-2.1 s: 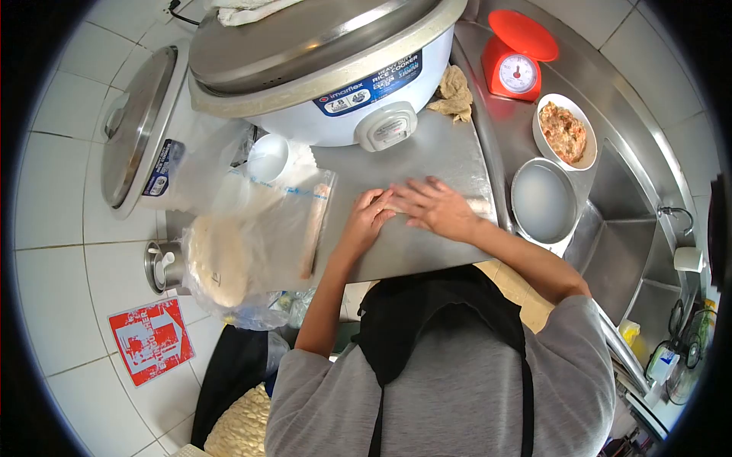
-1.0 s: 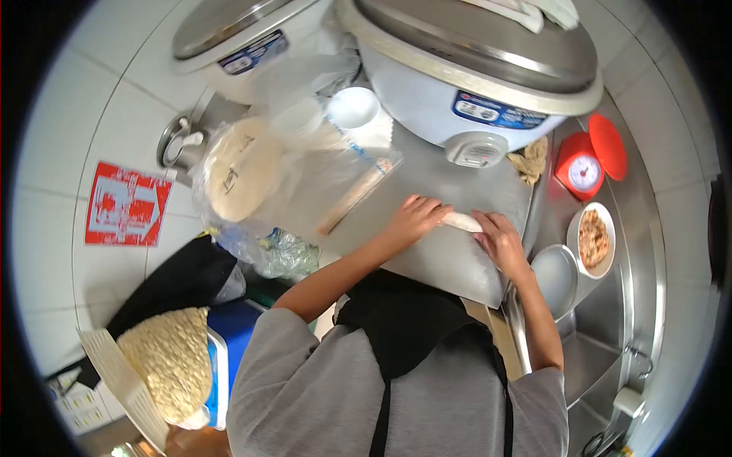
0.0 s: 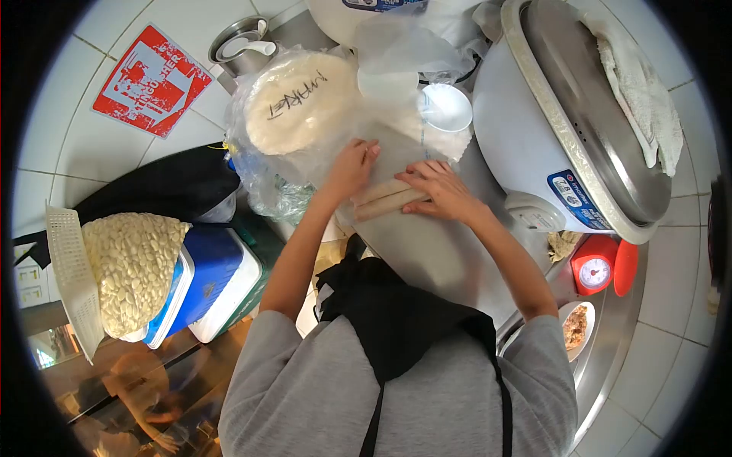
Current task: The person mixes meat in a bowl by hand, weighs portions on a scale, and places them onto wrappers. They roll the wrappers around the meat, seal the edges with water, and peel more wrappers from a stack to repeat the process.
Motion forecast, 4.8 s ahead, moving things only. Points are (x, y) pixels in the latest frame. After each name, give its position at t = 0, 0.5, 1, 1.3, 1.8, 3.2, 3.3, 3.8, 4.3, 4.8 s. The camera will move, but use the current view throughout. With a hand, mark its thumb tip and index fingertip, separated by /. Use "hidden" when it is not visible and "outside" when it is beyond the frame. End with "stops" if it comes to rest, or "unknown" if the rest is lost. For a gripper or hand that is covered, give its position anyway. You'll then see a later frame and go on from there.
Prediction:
wrapped spring roll: (397, 201) (404, 201) (402, 202) (394, 186) stops
wrapped spring roll: (389, 189) (389, 189) (396, 188) (390, 180) (390, 178) (380, 176) stops
clear zip bag with blue stripe: (383, 154) (379, 151) (378, 160) (375, 156) (370, 157) (343, 158) stops
clear plastic bag marked MARKET: (297, 105) (297, 105) (297, 105) (297, 105) (297, 105) (287, 101) (280, 101) (286, 98) (287, 96) (288, 84)
left hand: (377, 145)/(377, 140) (387, 217)/(392, 183) (383, 223)/(378, 184) (367, 201)/(361, 182) (376, 201)/(365, 181) (281, 176)/(275, 161) (275, 170)/(269, 157) (281, 149)/(281, 139) (275, 123)/(276, 119) (261, 92)/(260, 88)
right hand: (406, 208)/(400, 173) (413, 212)/(404, 178) (424, 207)/(414, 177) (420, 178)/(416, 162) (405, 156)/(412, 157) (294, 145)/(295, 141) (285, 132)/(288, 128) (285, 127)/(288, 124) (292, 109)/(294, 107) (302, 99)/(291, 98)

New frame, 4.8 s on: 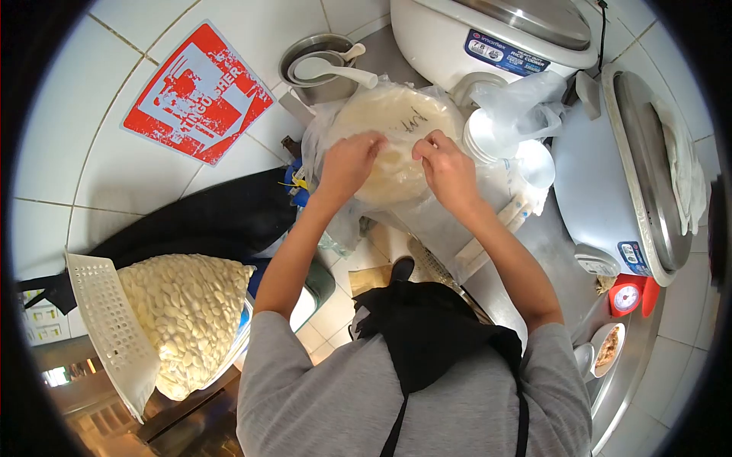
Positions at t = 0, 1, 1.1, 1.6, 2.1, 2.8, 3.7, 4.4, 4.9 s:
clear plastic bag marked MARKET: (398, 128) (404, 130) (404, 130) (401, 126) (386, 144) (393, 155) stops
torn spring roll wrapper: (392, 154) (376, 136) (378, 135) (377, 175) (189, 164) (238, 127) (209, 131) (375, 156) (410, 161)
round spring roll wrapper: hidden hidden hidden hidden hidden (377, 167) (305, 173) (610, 214) (550, 306)
left hand: (379, 138)/(374, 132) (298, 66)/(305, 63) (296, 59)/(307, 56) (360, 123)/(350, 128) (123, 61)/(127, 42) (179, 39)/(189, 44) (134, 67)/(146, 69) (444, 178)/(435, 157) (551, 286)/(557, 279)
right hand: (428, 155)/(419, 152) (418, 192)/(408, 187) (419, 190)/(409, 186) (435, 166)/(418, 164) (439, 170)/(437, 173) (373, 210)/(374, 204) (319, 92)/(325, 101) (692, 203)/(680, 183) (576, 296)/(573, 295)

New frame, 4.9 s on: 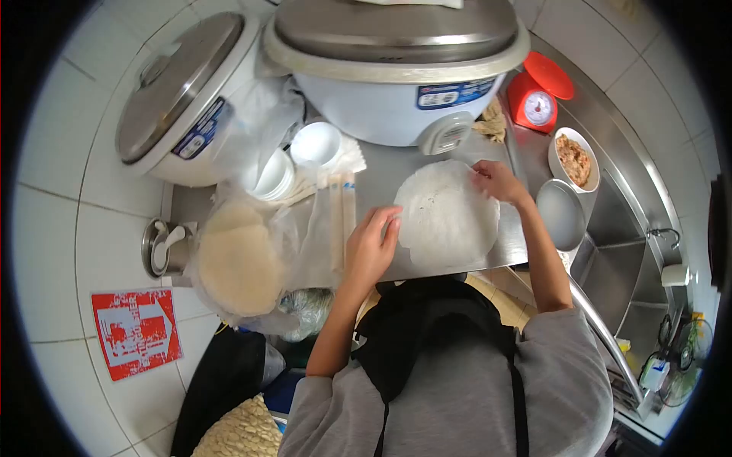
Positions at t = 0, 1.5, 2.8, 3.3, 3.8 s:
round spring roll wrapper: (446, 216) (470, 205) (470, 216) stops
left hand: (396, 219)/(396, 207) (447, 235)/(444, 219) (563, 160)/(551, 148) (561, 158)/(558, 148) (562, 158)/(557, 146)
right hand: (469, 176)/(470, 177) (513, 212)/(513, 200) (558, 156)/(564, 141) (555, 169)/(552, 145) (556, 169)/(551, 148)

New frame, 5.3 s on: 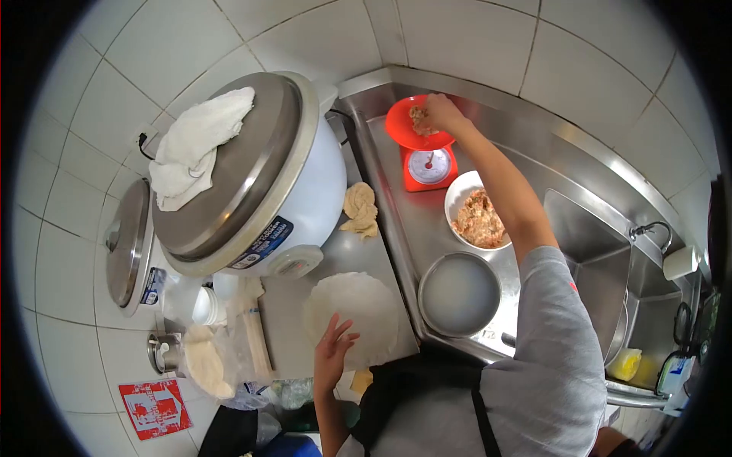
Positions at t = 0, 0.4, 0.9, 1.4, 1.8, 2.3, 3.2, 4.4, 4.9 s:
left hand: (349, 334)/(339, 309) (332, 340)/(321, 321) (335, 333)/(327, 315) (346, 329)/(339, 311) (348, 335)/(340, 316) (359, 345)/(354, 328) (352, 339)/(347, 319) (337, 344)/(330, 325) (336, 347)/(330, 329)
right hand: (419, 126)/(427, 124) (422, 116)/(424, 110) (440, 102)/(440, 104) (482, 200)/(484, 193) (468, 150)/(463, 139) (421, 135)/(403, 108) (463, 211)/(461, 206) (456, 112)/(451, 107) (442, 109)/(440, 105)

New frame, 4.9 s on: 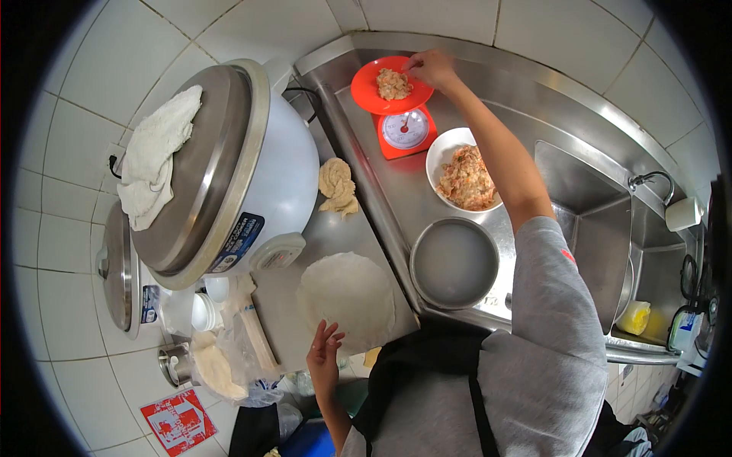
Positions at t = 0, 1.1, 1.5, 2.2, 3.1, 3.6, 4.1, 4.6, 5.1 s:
portion of minced meat: (393, 83) (393, 83) (392, 85) (391, 87) (410, 107) (405, 118) (343, 285) (343, 308) (343, 308)
left hand: (332, 336)/(324, 318) (332, 334)/(323, 316) (332, 338)/(322, 320) (331, 334)/(321, 317) (323, 349)/(313, 332) (315, 367)/(305, 351) (307, 353)/(300, 335) (315, 343)/(308, 325) (312, 344)/(305, 325)
right hand: (409, 68)/(406, 64) (440, 129)/(441, 127) (389, 74)/(393, 72) (365, 82)/(373, 84) (389, 101)/(399, 94) (373, 115)/(390, 108) (347, 294)/(339, 279) (436, 173)/(435, 169) (446, 169)/(445, 166)

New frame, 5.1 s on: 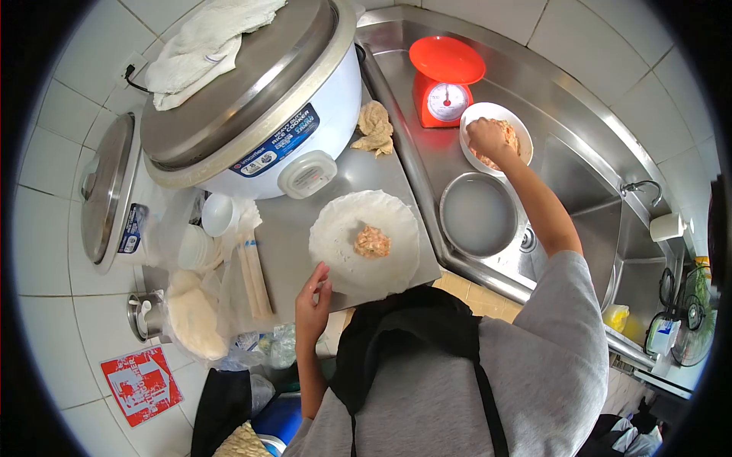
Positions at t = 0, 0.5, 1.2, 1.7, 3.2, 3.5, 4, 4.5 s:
portion of minced meat: (371, 242) (371, 242) (374, 233) (369, 257) (372, 255) stops
left hand: (329, 281)/(323, 260) (338, 267)/(333, 246) (339, 285)/(331, 260) (371, 270)/(361, 235) (376, 264)/(369, 241) (368, 265)/(366, 242) (377, 262)/(369, 238) (371, 264)/(367, 246)
right hand: (474, 135)/(473, 132) (399, 217)/(393, 212) (376, 227)/(367, 216) (378, 262)/(359, 247) (382, 256)/(371, 245) stops

